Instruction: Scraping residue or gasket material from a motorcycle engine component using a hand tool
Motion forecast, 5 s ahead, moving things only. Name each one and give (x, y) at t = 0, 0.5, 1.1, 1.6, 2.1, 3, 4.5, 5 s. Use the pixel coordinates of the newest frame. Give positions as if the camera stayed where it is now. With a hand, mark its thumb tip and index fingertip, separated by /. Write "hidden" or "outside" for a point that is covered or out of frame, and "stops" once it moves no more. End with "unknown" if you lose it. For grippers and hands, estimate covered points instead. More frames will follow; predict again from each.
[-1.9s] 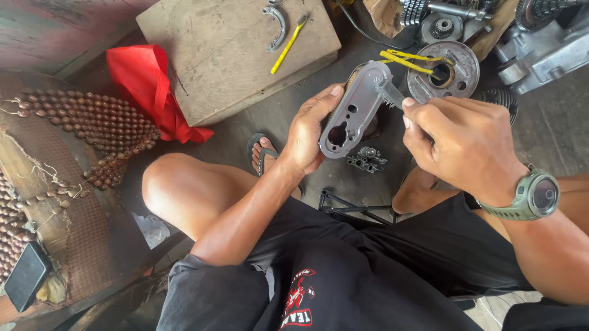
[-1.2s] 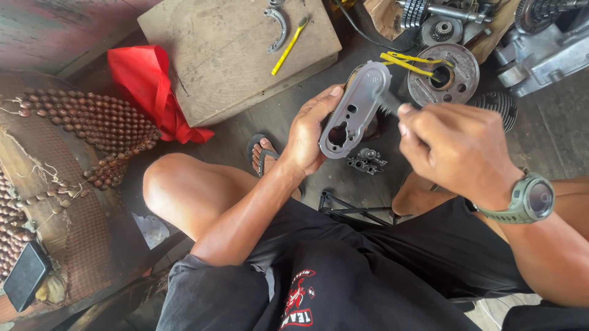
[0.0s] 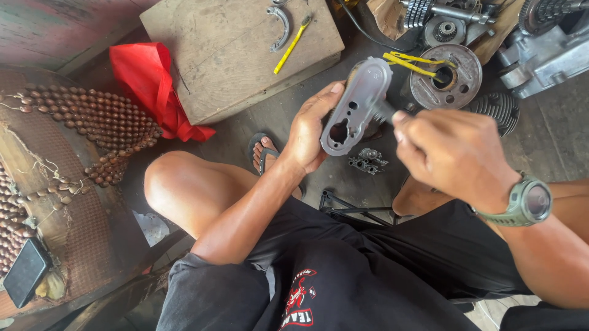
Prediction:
oval grey metal engine housing: (357, 106) (360, 111) (358, 107) (360, 108) (356, 103) (361, 109) (360, 107) (327, 54)
small dark grey scrubbing brush: (387, 111) (401, 96) (386, 111) (394, 102) (383, 113) (399, 99) (400, 94) outside
left hand: (341, 87)/(361, 91) (345, 90)/(367, 90) (342, 87)/(364, 92) (342, 89)/(363, 89) (337, 84)/(360, 84) (343, 91)/(364, 90) (342, 89)/(362, 91) (302, 42)/(335, 22)
right hand: (399, 124)/(420, 147) (419, 111)/(431, 133) (401, 123)/(419, 145) (413, 118)/(424, 133) (401, 125)/(409, 140) (416, 115)/(419, 115) (419, 111)/(419, 108) outside

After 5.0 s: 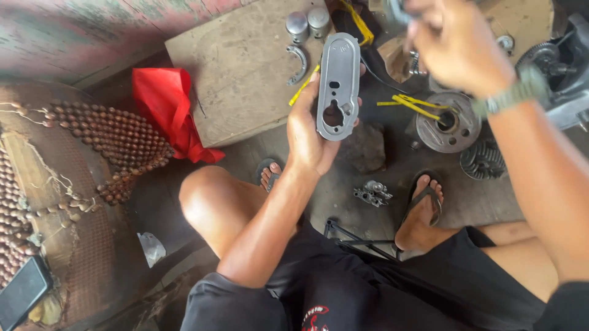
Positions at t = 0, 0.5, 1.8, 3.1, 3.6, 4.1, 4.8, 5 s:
oval grey metal engine housing: (339, 86) (346, 79) (364, 114) (366, 139) (369, 139) (373, 143) stops
small dark grey scrubbing brush: (398, 9) hidden (389, 118) (390, 135) (395, 138) (395, 139) (407, 128) (388, 147)
left hand: (317, 75)/(347, 59) (322, 70)/(354, 54) (347, 95)/(362, 101) (350, 117)/(369, 109) (357, 119)/(374, 115) (360, 114)/(380, 116) stops
right hand: (414, 26)/(406, 11) outside/(374, 23) (410, 131)/(401, 119) (406, 143)/(407, 132) (408, 149)/(412, 139) (407, 143)/(415, 143) (422, 128)/(427, 133) (407, 147)/(407, 149)

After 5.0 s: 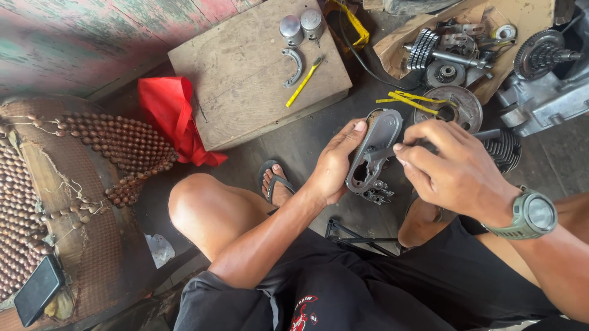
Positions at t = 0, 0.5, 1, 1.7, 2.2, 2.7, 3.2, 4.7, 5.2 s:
small dark grey scrubbing brush: (387, 153) (400, 138) (386, 154) (387, 152) (398, 131) (385, 150) (400, 131) (387, 152) (393, 144)
right hand: (405, 152)/(406, 154) (418, 139)/(418, 140) (404, 152)/(405, 154) (400, 154)/(407, 157) (413, 133)/(419, 138) (401, 150)/(403, 153) (417, 132)/(419, 134) (399, 154)/(410, 159) (403, 146)/(416, 153)

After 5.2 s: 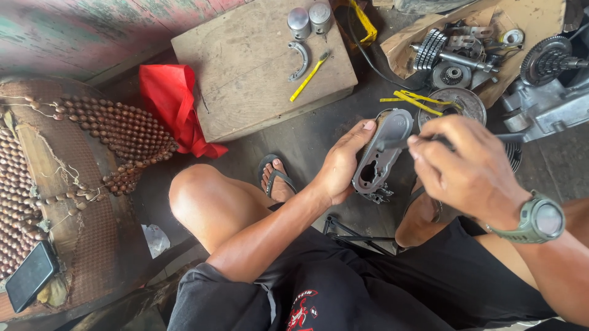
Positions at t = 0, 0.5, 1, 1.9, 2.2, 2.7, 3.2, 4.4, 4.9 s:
small dark grey scrubbing brush: (402, 143) (407, 140) (394, 152) (407, 138) (410, 132) (392, 149) (407, 134) (412, 131) (407, 136)
right hand: (412, 146)/(425, 154) (416, 141)/(430, 151) (408, 153)/(416, 159) (417, 140)/(431, 150) (425, 132)/(430, 138) (404, 153)/(415, 160) (417, 138)/(428, 145) (425, 136)/(437, 147) (418, 144)/(427, 148)

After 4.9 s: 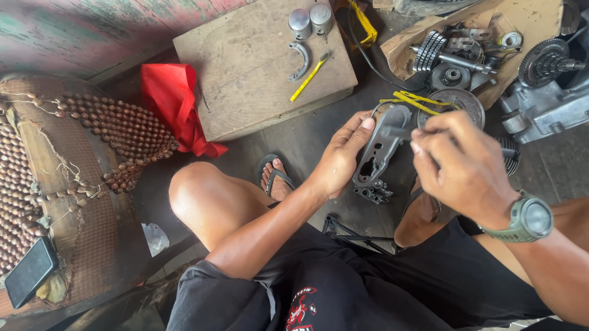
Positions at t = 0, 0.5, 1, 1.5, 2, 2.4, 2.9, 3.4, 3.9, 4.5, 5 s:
oval grey metal engine housing: (382, 145) (382, 148) (381, 148) (380, 153) (379, 150) (382, 156) (376, 150) (383, 158) (377, 148) stops
small dark grey scrubbing brush: (405, 133) (404, 132) (403, 133) (395, 139) (398, 134) (400, 131) (383, 148) (402, 131) (385, 148) (399, 134) (393, 140)
left hand: (370, 120)/(387, 120) (366, 122)/(384, 119) (365, 117)/(382, 116) (363, 121)/(383, 118) (360, 118)/(380, 114) (364, 123)/(384, 121) (358, 118)/(378, 113) (367, 125)/(388, 122) (358, 117)/(379, 111) (365, 124)/(384, 119) (361, 120)/(380, 114)
right hand: (416, 141)/(425, 145) (415, 138)/(424, 145) (414, 139)/(421, 141) (407, 141)/(417, 149) (409, 136)/(422, 149) (415, 133)/(427, 150) (394, 150)/(406, 157) (416, 135)/(422, 142) (397, 151)/(407, 158) (409, 141)/(419, 146) (404, 145)/(414, 152)

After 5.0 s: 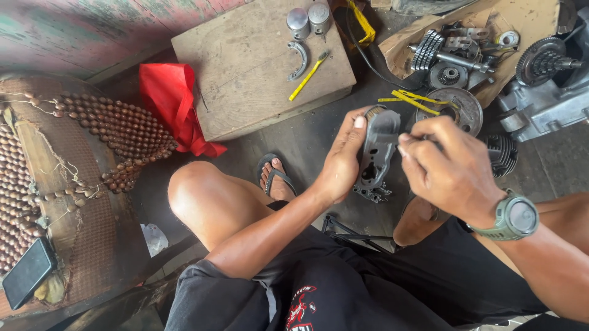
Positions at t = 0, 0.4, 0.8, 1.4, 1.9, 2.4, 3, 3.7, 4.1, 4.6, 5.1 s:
small dark grey scrubbing brush: (392, 139) (405, 127) (407, 125) (405, 127) (404, 128) (399, 132) (403, 126) (395, 135) (404, 127) (394, 137) (400, 131)
right hand: (403, 143)/(413, 150) (418, 131)/(424, 137) (419, 132)/(429, 136) (414, 136)/(425, 135) (415, 136)/(423, 134) (409, 141)/(420, 142) (413, 136)/(422, 132) (408, 144)/(413, 140) (415, 136)/(424, 137) (406, 146)/(411, 144) (411, 142)/(420, 140)

